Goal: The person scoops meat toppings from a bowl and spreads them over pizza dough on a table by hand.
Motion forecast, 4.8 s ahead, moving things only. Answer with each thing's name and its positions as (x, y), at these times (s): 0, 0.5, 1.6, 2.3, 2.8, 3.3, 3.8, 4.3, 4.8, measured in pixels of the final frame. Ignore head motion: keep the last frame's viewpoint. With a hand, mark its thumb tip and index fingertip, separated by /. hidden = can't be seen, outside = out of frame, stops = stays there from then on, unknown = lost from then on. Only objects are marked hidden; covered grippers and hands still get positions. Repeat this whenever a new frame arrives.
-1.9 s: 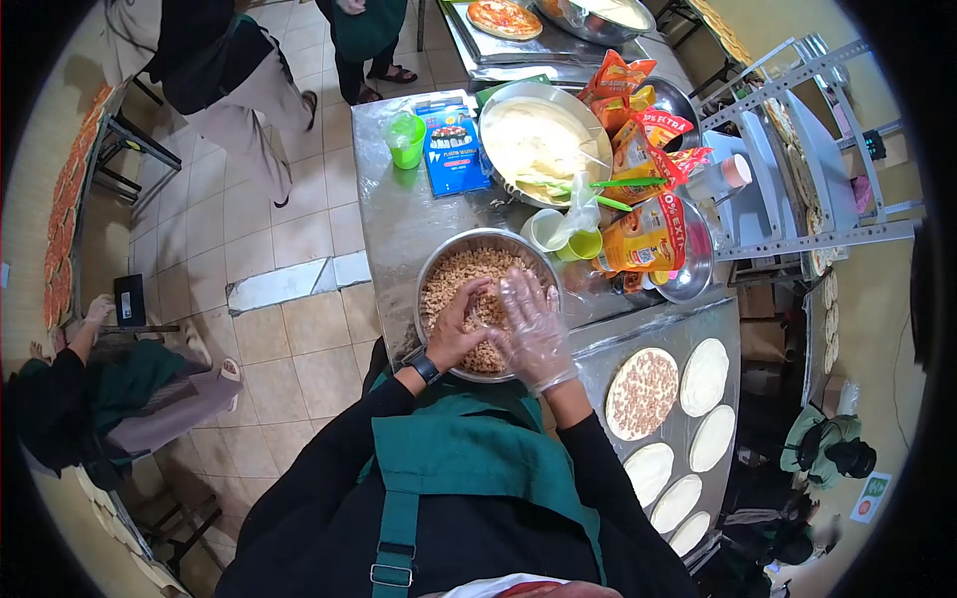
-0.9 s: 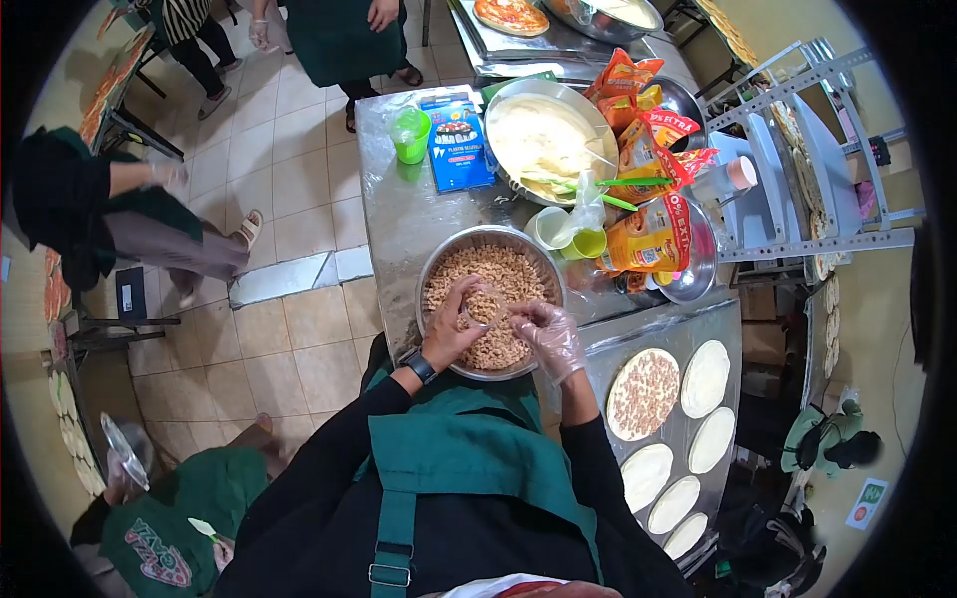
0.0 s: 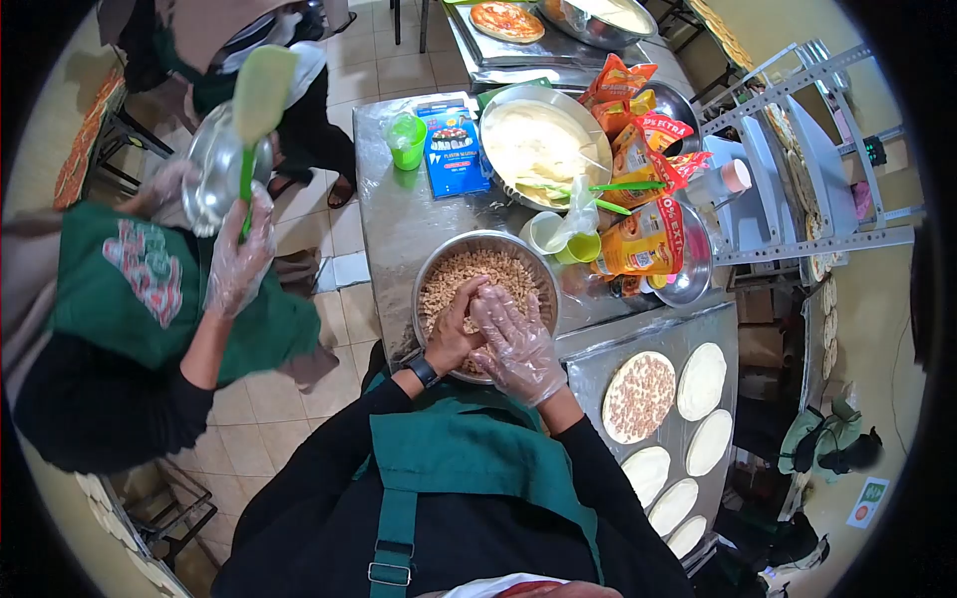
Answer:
right hand: (477, 356)/(483, 304) (494, 343)/(495, 326) (519, 313)/(516, 288) (478, 346)/(480, 302) (487, 347)/(482, 311) (495, 348)/(504, 300) (503, 347)/(499, 311) (515, 340)/(511, 306) (493, 357)/(492, 313)

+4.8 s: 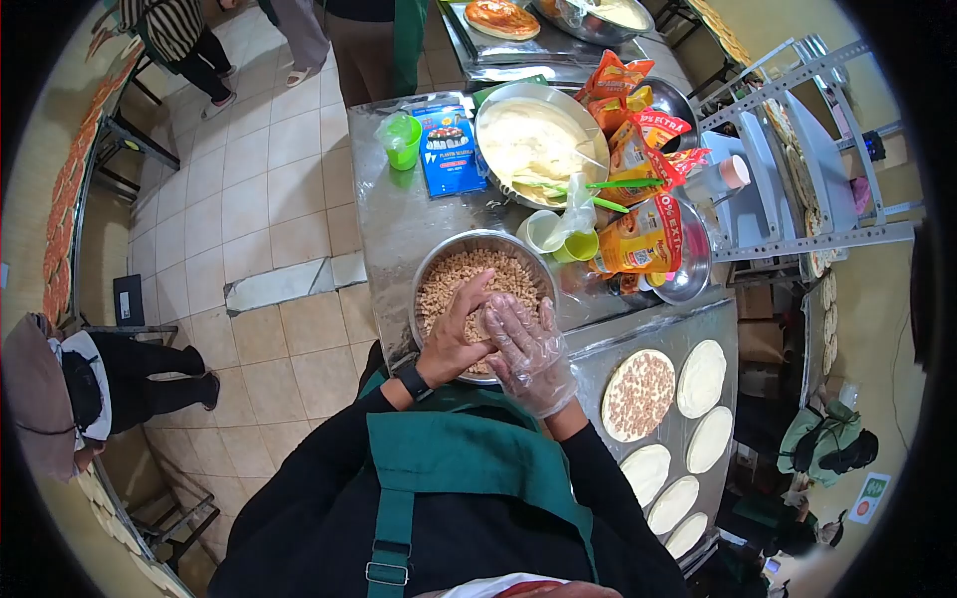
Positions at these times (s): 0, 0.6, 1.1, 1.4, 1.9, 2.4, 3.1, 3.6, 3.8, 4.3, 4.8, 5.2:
small clear plastic cup: (483, 321) (580, 377) (659, 488) (661, 503) (656, 499) (612, 483) (607, 475) stops
left hand: (496, 344)/(486, 274) (576, 400)/(595, 353) (648, 494)/(677, 483) (651, 509)/(678, 502) (647, 508)/(672, 494) (608, 494)/(631, 478) (612, 452)/(617, 423) (613, 360)/(609, 345) stops
right hand: (489, 358)/(488, 315) (614, 390)/(616, 372) (668, 492)/(667, 479) (663, 497)/(661, 486) (662, 496)/(660, 486) (665, 484)/(667, 477) (649, 463)/(649, 455) (661, 469)/(662, 460) (672, 470)/(673, 460) (644, 476)/(643, 467) (642, 498)/(639, 491) (644, 492)/(644, 484)

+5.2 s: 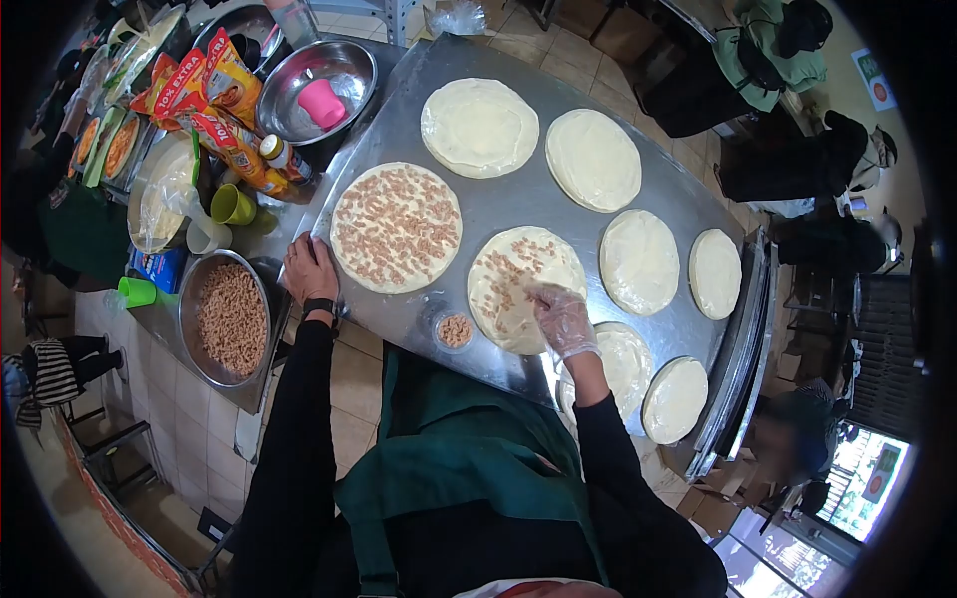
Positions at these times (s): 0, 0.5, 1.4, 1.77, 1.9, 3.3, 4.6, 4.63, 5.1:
small clear plastic cup: (453, 330) (453, 330) (453, 330) (453, 330) (453, 330) (538, 315) (458, 320) stops
left hand: (316, 239)/(308, 233) (316, 238)/(307, 234) (316, 239)/(307, 234) (325, 274)/(312, 260) (404, 344)/(393, 316) (542, 332)/(554, 295) (468, 333)/(450, 314) stops
right hand: (535, 302)/(528, 293) (552, 288)/(542, 275) (459, 332)/(457, 325) (468, 332)/(460, 316) (475, 324)/(473, 309) (555, 309)/(546, 301) (571, 275)/(569, 268) (574, 277)/(570, 269) (572, 254)/(563, 244)

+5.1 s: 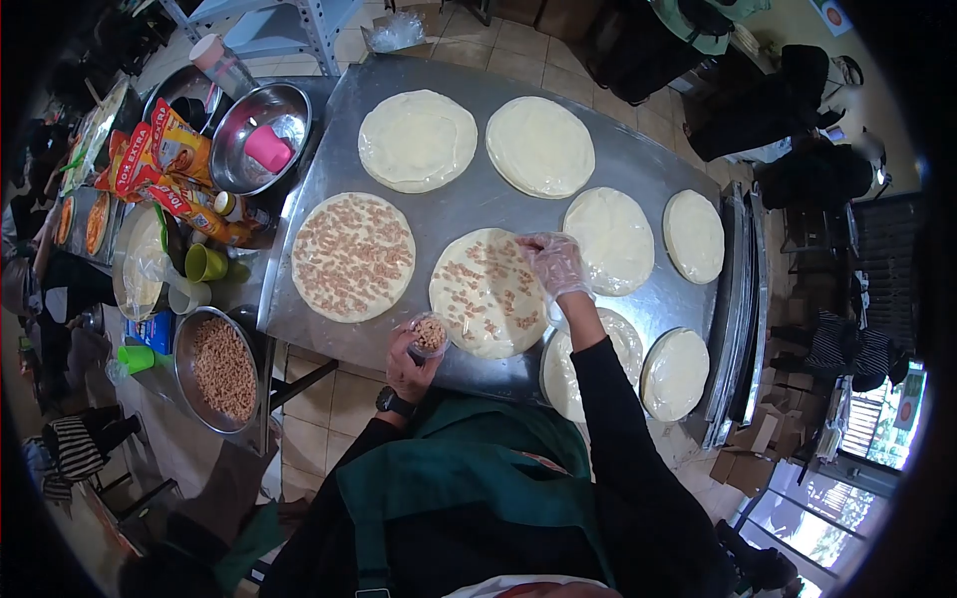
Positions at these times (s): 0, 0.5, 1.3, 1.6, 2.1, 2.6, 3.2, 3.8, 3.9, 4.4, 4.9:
small clear plastic cup: (428, 336) (429, 336) (503, 339) (499, 340) (432, 337) (425, 331) (425, 331) (426, 331) (424, 330) (490, 335) (482, 332)
left hand: (438, 346)/(414, 334) (440, 351)/(409, 328) (493, 349)/(522, 321) (489, 357)/(516, 321) (440, 352)/(423, 321) (433, 342)/(411, 317) (435, 343)/(412, 315) (435, 344)/(413, 315) (434, 345)/(412, 315) (482, 349)/(501, 318) (486, 345)/(489, 307)
right hand: (527, 249)/(517, 241) (523, 284)/(518, 263) (511, 326)/(497, 314) (503, 329)/(490, 319) (498, 343)/(489, 333) (528, 342)/(520, 332) (525, 334)/(515, 325) (497, 318)/(484, 303) (503, 310)/(495, 291) (503, 317)/(491, 306) (506, 319)/(495, 308)

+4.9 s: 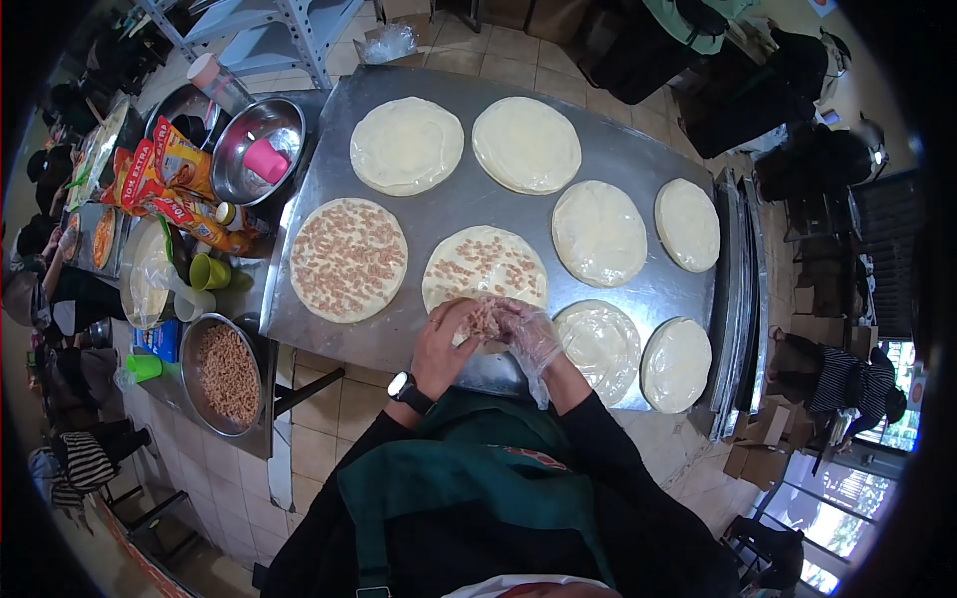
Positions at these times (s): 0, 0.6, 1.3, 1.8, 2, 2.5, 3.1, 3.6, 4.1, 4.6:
small clear plastic cup: (471, 324) (418, 331) (416, 329) (415, 329) (416, 329) (414, 328) (415, 329) (414, 329) (438, 345) (472, 334)
left hand: (476, 338)/(476, 300) (424, 344)/(400, 317) (426, 339)/(400, 314) (425, 338)/(401, 315) (424, 338)/(401, 316) (424, 337)/(400, 316) (424, 338)/(398, 317) (424, 340)/(399, 316) (450, 352)/(441, 324) (473, 346)/(489, 324)
right hand: (495, 312)/(485, 302) (524, 290)/(521, 280) (517, 237)/(511, 231) (478, 231)/(465, 226) (461, 244)/(448, 240) (458, 255)/(446, 249) (451, 312)/(441, 306) (507, 320)/(497, 313) (493, 314)/(483, 305) (495, 317)/(481, 309)

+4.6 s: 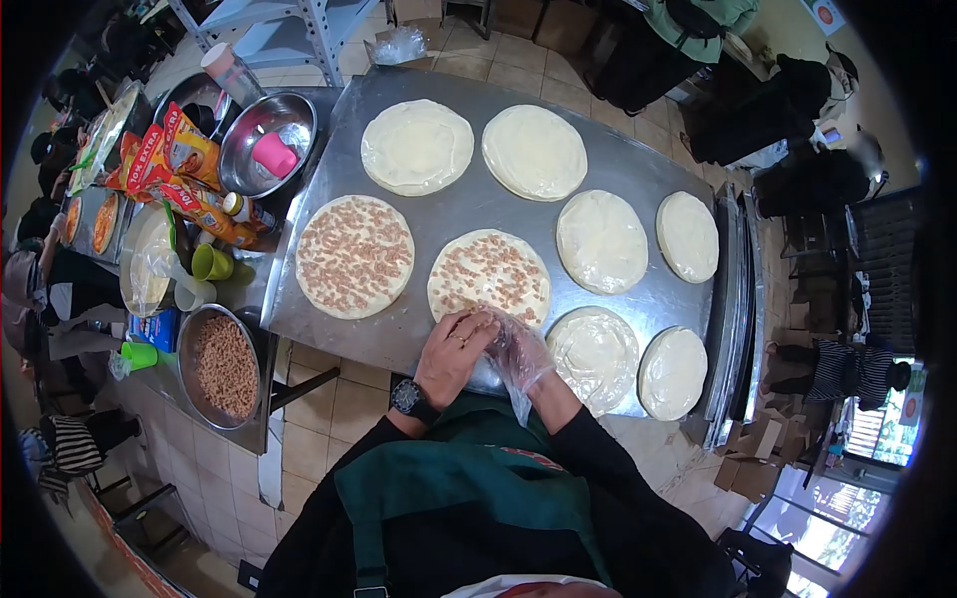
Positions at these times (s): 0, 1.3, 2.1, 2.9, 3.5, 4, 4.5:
small clear plastic cup: (478, 333) (443, 358) (443, 358) (443, 358) (443, 358) (446, 362) (450, 348)
left hand: (478, 345)/(496, 324) (417, 368)/(410, 336) (407, 331)/(411, 311) (429, 318)/(431, 305) (432, 374)/(461, 342) (446, 373)/(452, 339) (460, 363)/(453, 317)
right hand: (500, 318)/(486, 310) (548, 323)/(545, 314) (548, 286)/(546, 275) (529, 243)/(520, 237) (540, 283)/(535, 275) (508, 299)/(499, 290) (521, 301)/(515, 291)

